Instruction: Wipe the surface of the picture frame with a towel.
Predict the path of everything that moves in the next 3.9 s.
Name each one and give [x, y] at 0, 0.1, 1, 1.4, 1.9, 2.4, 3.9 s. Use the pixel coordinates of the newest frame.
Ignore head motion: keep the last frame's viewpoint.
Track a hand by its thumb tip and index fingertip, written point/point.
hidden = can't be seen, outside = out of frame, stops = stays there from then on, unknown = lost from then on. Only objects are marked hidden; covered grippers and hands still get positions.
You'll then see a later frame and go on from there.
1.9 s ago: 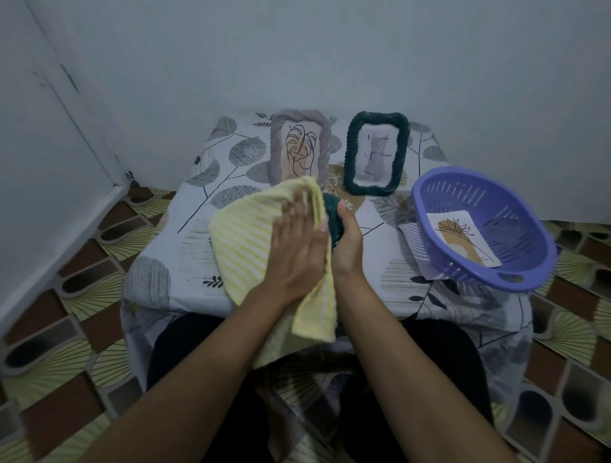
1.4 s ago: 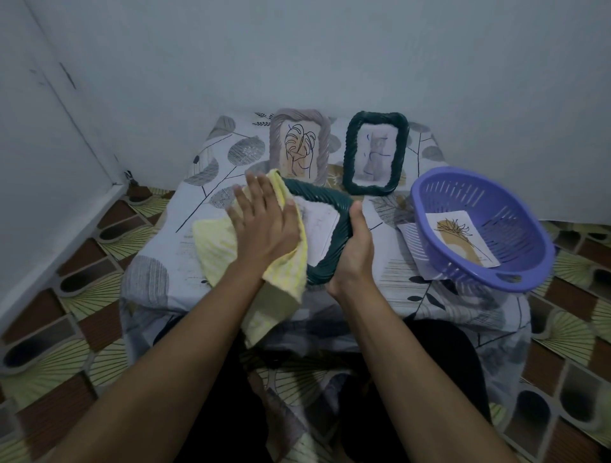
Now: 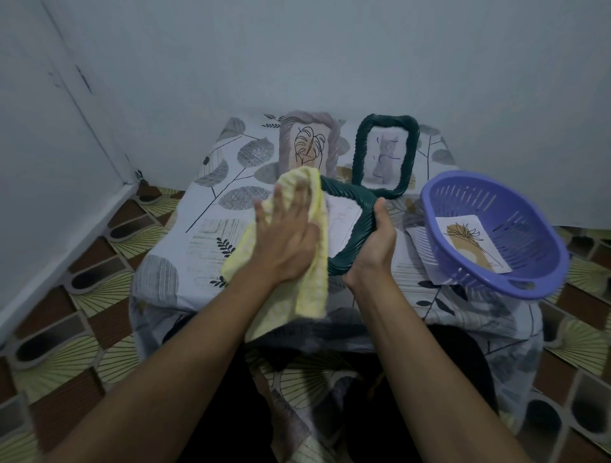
yellow striped towel: [284, 250] [297, 251] [279, 250] [292, 247] [267, 269] [257, 264] [198, 243]
green picture frame with rose drawing: [336, 224] [358, 220] [338, 225] [359, 219] [341, 224] [344, 226] [329, 237]
left hand: [313, 218]/[302, 181] [334, 235]/[334, 193] [316, 234]/[301, 196] [341, 239]/[336, 190] [268, 239]/[277, 220] [286, 296]/[271, 243] [289, 253]/[294, 222]
right hand: [376, 202]/[342, 196] [379, 200]/[348, 194] [389, 205]/[352, 199] [369, 197]/[341, 195] [396, 209]/[365, 200] [399, 216]/[369, 206] [379, 221]/[348, 215]

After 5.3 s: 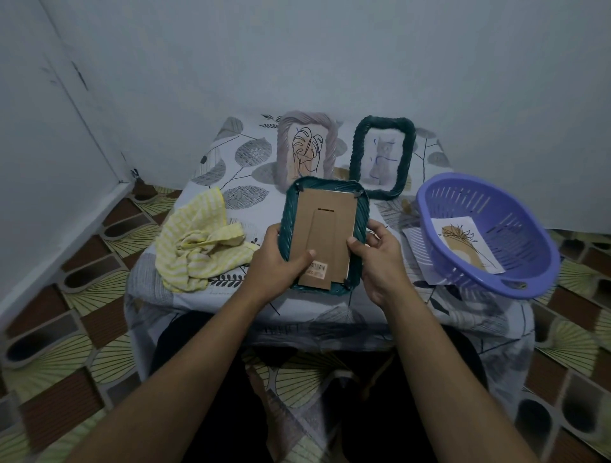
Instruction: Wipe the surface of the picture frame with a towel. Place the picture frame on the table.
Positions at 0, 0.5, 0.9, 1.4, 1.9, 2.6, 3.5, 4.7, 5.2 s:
green picture frame with rose drawing: [324, 235] [320, 240] [325, 236] [326, 236] [336, 222] [292, 211] [254, 167] [234, 148] [234, 148]
left hand: [315, 251]/[292, 225] [325, 266]/[297, 229] [324, 249]/[301, 221] [319, 216]/[310, 228] [299, 217]/[304, 229] [262, 223]/[261, 244] [200, 137]/[241, 157] [193, 121]/[227, 138] [190, 121]/[218, 140]
right hand: [349, 241]/[355, 223] [340, 246]/[349, 230] [342, 242]/[351, 224] [374, 222]/[355, 219] [330, 235]/[311, 238] [323, 206]/[325, 191] [281, 166]/[288, 151] [247, 174]/[262, 141] [246, 174]/[260, 141]

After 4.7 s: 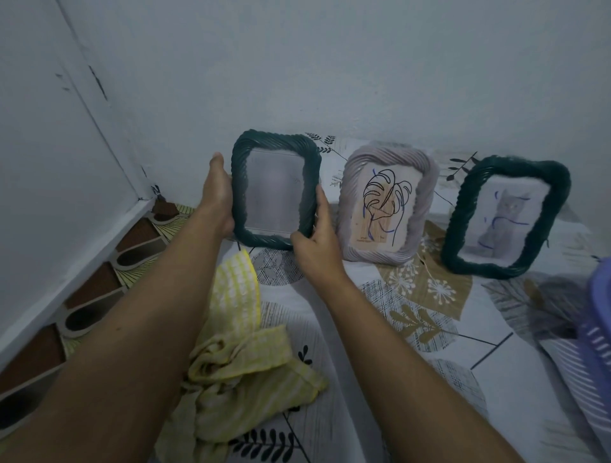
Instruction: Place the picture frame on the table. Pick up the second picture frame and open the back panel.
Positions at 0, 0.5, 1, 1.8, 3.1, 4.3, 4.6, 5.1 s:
gray-mauve picture frame: [386, 203] [386, 203] [386, 203] [386, 205] [534, 384] [508, 426] [517, 415] [473, 408]
brown cardboard back panel: hidden hidden hidden hidden [516, 403] [512, 429] [518, 418] [472, 408]
left hand: [220, 154]/[266, 175] [216, 154]/[253, 175] [263, 188]/[253, 173] [361, 243]/[334, 205] [457, 414]/[469, 392] [429, 363]/[396, 390] [479, 381]/[456, 371] [456, 417]/[409, 381]
right hand: [294, 234]/[318, 185] [293, 235]/[316, 185] [326, 234]/[338, 196] [385, 262]/[407, 227] [570, 399]/[564, 339] [601, 364]/[586, 376] [540, 393]/[541, 338] [468, 415]/[513, 348]

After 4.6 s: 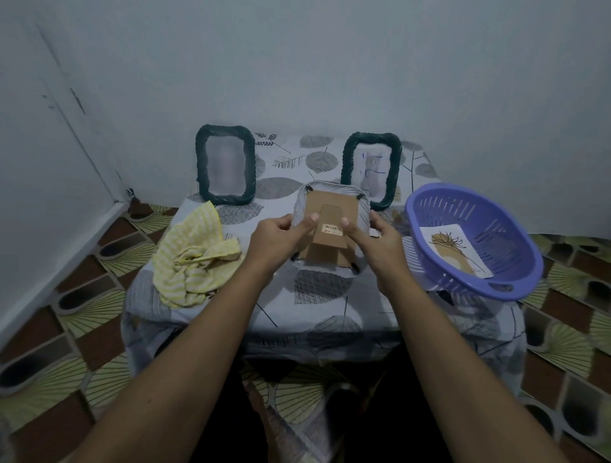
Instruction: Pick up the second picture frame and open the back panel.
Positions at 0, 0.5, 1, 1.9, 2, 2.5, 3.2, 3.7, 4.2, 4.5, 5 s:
gray-mauve picture frame: [330, 227] [332, 250] [329, 260] stops
brown cardboard back panel: [329, 227] [331, 251] [328, 259] stops
left hand: [318, 219]/[313, 223] [328, 261]/[308, 254] [326, 268]/[305, 262] [307, 231]/[303, 226] [309, 229]/[305, 227] [311, 222]/[307, 231] [324, 253]/[297, 227] stops
right hand: [343, 221]/[359, 210] [331, 256]/[367, 234] [339, 263]/[362, 237] [338, 265]/[345, 240] [338, 266]/[344, 241] [338, 267]/[344, 240] [338, 266]/[344, 242] [352, 235]/[361, 231] [355, 229]/[357, 241] [356, 232]/[356, 238] [339, 263]/[340, 239]

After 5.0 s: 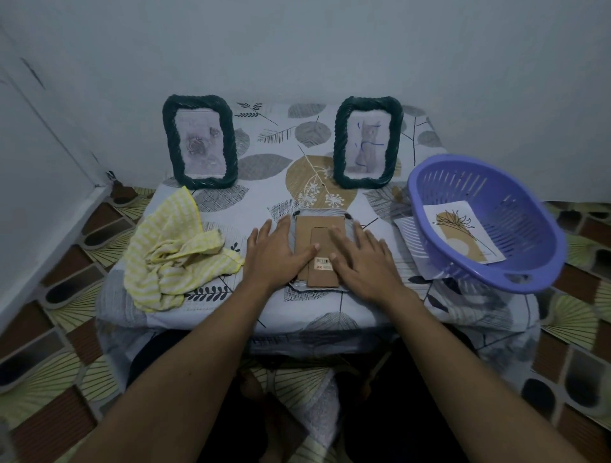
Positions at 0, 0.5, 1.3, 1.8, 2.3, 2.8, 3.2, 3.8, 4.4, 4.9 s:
brown cardboard back panel: [320, 249] [320, 249] [320, 249] [320, 249] [320, 249] [320, 249] [320, 249] [320, 249] [340, 251] [339, 243]
left hand: [317, 240]/[287, 212] [311, 290]/[302, 267] [308, 271]/[302, 255] [317, 253]/[286, 220] [319, 254]/[285, 221] [319, 254]/[285, 221] [320, 254]/[286, 221] [324, 256]/[297, 244] [333, 252]/[312, 245] [322, 241]/[314, 250]
right hand: [333, 252]/[334, 224] [333, 253]/[331, 228] [333, 253]/[332, 229] [332, 254]/[330, 228] [349, 265]/[363, 240] [351, 271]/[360, 255] [357, 267]/[360, 258] [351, 267]/[356, 248] [367, 258]/[360, 253] [364, 246]/[361, 233]

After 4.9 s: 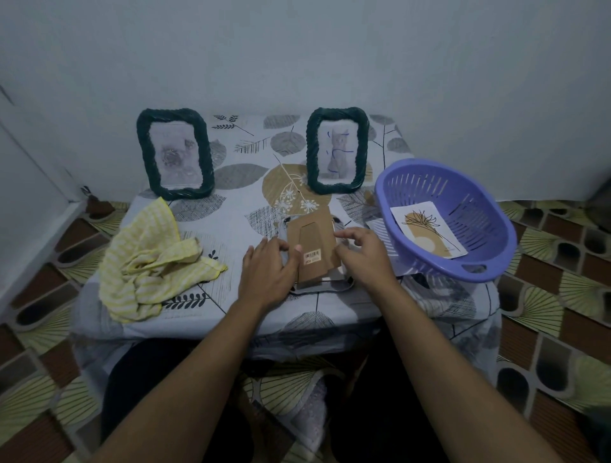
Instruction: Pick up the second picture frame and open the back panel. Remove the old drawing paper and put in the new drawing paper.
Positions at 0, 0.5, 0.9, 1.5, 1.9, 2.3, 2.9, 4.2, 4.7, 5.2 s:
brown cardboard back panel: [313, 245] [300, 230] [254, 246] [238, 252] [234, 237] [235, 253] stops
paper with leaf line drawing: hidden [302, 258] [302, 258] [302, 258] [302, 258] [302, 258] [323, 242] [400, 213] [401, 218] [411, 235]
left hand: [297, 244]/[290, 253] [280, 231]/[277, 239] [246, 252]/[237, 254] [231, 264]/[215, 268] [257, 246]/[260, 239] [308, 239]/[294, 224] [313, 241]/[300, 220] [350, 213]/[357, 207] [361, 220]/[358, 207] [370, 235]/[379, 236]
right hand: [337, 246]/[333, 235] [320, 232]/[319, 220] [272, 248]/[275, 236] [255, 263]/[259, 258] [292, 249]/[282, 236] [342, 251]/[338, 235] [341, 254]/[338, 237] [404, 229]/[398, 219] [405, 227]/[397, 222] [400, 229]/[394, 220]

